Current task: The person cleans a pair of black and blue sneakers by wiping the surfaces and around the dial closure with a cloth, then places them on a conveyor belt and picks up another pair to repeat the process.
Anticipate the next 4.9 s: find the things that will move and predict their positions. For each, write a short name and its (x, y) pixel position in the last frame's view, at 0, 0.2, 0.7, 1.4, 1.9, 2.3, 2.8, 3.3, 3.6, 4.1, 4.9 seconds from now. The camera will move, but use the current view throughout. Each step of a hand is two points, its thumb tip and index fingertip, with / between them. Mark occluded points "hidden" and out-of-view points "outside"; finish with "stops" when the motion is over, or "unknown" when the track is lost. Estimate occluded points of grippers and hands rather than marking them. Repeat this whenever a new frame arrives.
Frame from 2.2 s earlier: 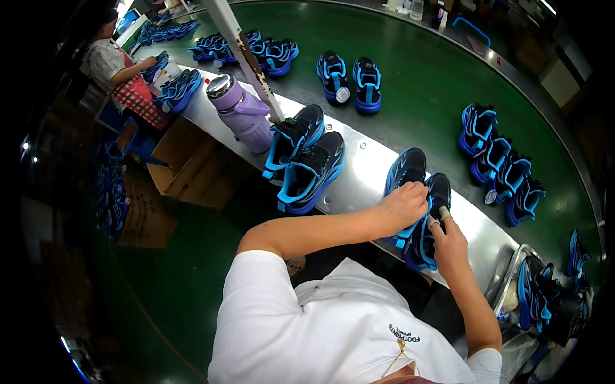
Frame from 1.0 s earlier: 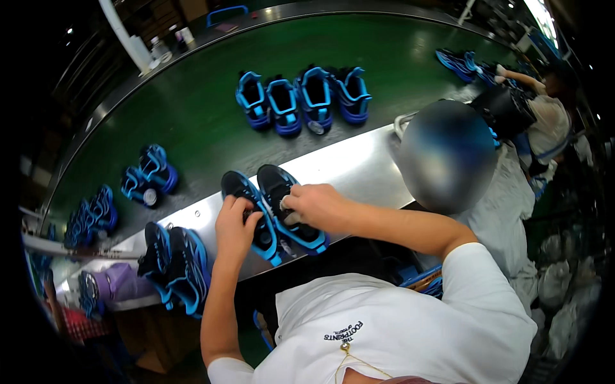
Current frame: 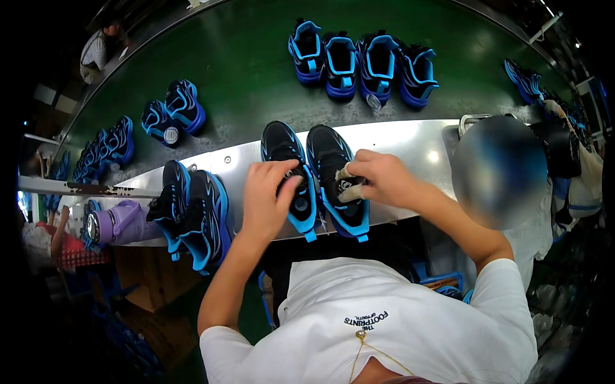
left hand: (295, 179)/(297, 167) (343, 224)/(351, 219) (348, 207)/(361, 208) (354, 210)/(364, 214) (354, 211)/(364, 217) (312, 193)/(306, 180) (306, 189)/(301, 164) (305, 189)/(304, 161) (303, 189)/(303, 165) (301, 188)/(298, 157) (301, 196)/(298, 177)
right hand: (350, 200)/(339, 175) (353, 194)/(321, 163) (341, 198)/(306, 178) (348, 203)/(308, 181) (339, 207)/(308, 188) (350, 148)/(341, 126) (335, 152)/(324, 136) (332, 153)/(319, 141) (330, 153)/(318, 143) (328, 150)/(314, 139) (332, 152)/(319, 142)

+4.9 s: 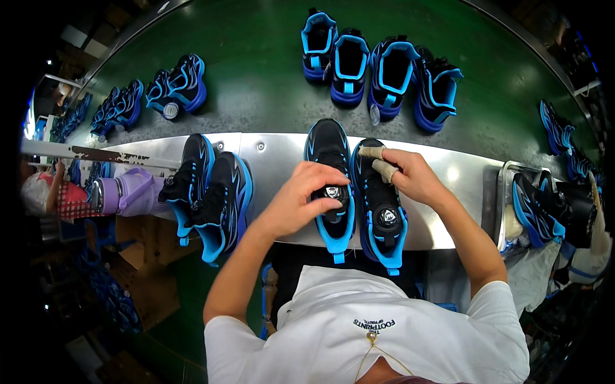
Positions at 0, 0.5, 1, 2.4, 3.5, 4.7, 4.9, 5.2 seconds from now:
black and blue sneaker: (330, 186) (332, 186) (333, 187) (226, 101) (183, 110) stops
black and blue sneaker: (379, 203) (382, 206) (382, 206) (291, 121) (218, 94) stops
black and blue sneaker: (318, 46) (318, 46) (318, 46) (318, 46) (318, 46) (324, 218) (326, 217) (329, 214)
black and blue sneaker: (350, 68) (350, 68) (350, 68) (350, 68) (350, 68) (376, 216) stops
black and blue sneaker: (391, 78) (391, 78) (391, 78) (411, 67) (395, 87) stops
black and blue sneaker: (436, 94) (436, 94) (436, 94) (450, 77) (441, 110) stops
left hand: (338, 208)/(339, 187) (332, 195)/(323, 182) (343, 193)/(314, 198) (282, 158)/(274, 131) (326, 249)/(316, 235) (340, 225)/(356, 209) stops
right hand: (377, 167)/(365, 152) (353, 206)/(343, 159) (341, 210)/(332, 172) (399, 94)/(410, 77) (396, 255)/(393, 232) (384, 227)/(370, 203) (390, 224)/(379, 196) (382, 222)/(371, 195)

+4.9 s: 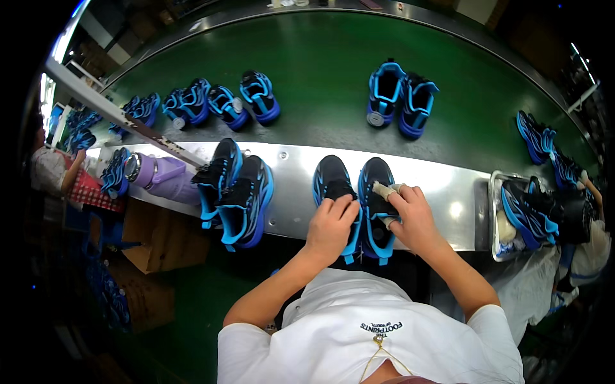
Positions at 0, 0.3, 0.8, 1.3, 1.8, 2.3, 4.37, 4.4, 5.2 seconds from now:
black and blue sneaker: (378, 207) (376, 207) (374, 208) (374, 209) (377, 211) (378, 209) (397, 220) (398, 220) (402, 216)
left hand: (345, 221)/(358, 203) (346, 220)/(361, 204) (342, 220)/(359, 206) (344, 225)/(358, 206) (353, 210)/(354, 204) (390, 246)/(394, 242) (383, 239)/(383, 236) (389, 244)/(388, 244) (397, 241)/(404, 246)
right hand: (390, 220)/(379, 193) (383, 218)/(373, 193) (378, 231)/(371, 216) (369, 239)/(366, 210) (378, 223)/(372, 214) (379, 217)/(378, 199) (401, 219)/(394, 185) (402, 220)/(394, 185) (398, 234)/(385, 207)

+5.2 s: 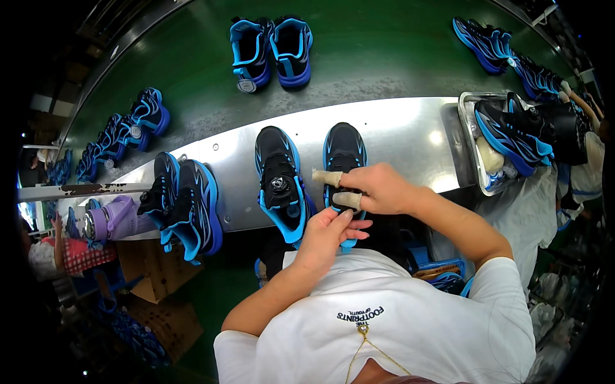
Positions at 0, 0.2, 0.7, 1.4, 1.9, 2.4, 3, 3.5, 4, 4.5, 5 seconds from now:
black and blue sneaker: (283, 183) (283, 183) (283, 183) (283, 183) (283, 183) (283, 183) (283, 183) (298, 184) (306, 187) (308, 191) (311, 190)
left hand: (347, 208)/(359, 210) (349, 211)/(361, 214) (349, 213)/(361, 216) (354, 211)/(367, 214) (358, 190)/(336, 188) (365, 201)/(346, 190) (343, 192)/(346, 172) (310, 191)/(306, 169) (312, 198)/(313, 175) (312, 200)/(316, 178) (317, 199)/(308, 176)
right hand: (346, 200)/(320, 175) (352, 199)/(319, 174) (354, 202)/(322, 176) (343, 197)/(324, 179) (348, 203)/(349, 156) (348, 208)/(346, 164) (348, 189)/(342, 158) (294, 138)/(291, 117) (275, 152)/(269, 133) stops

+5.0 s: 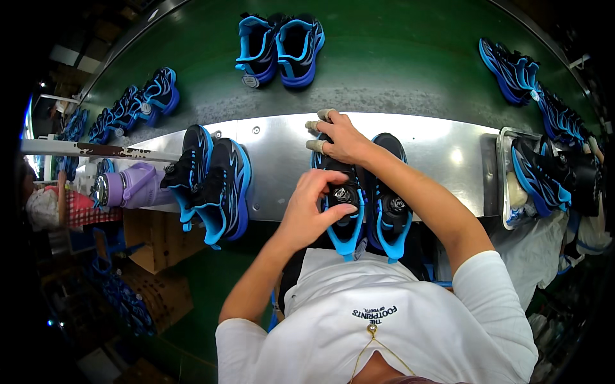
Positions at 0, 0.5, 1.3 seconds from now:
left hand: (348, 207)/(342, 182) (346, 206)/(345, 189) (350, 207)/(358, 198)
right hand: (310, 146)/(309, 126) (314, 137)/(316, 127) (318, 135)/(321, 128)

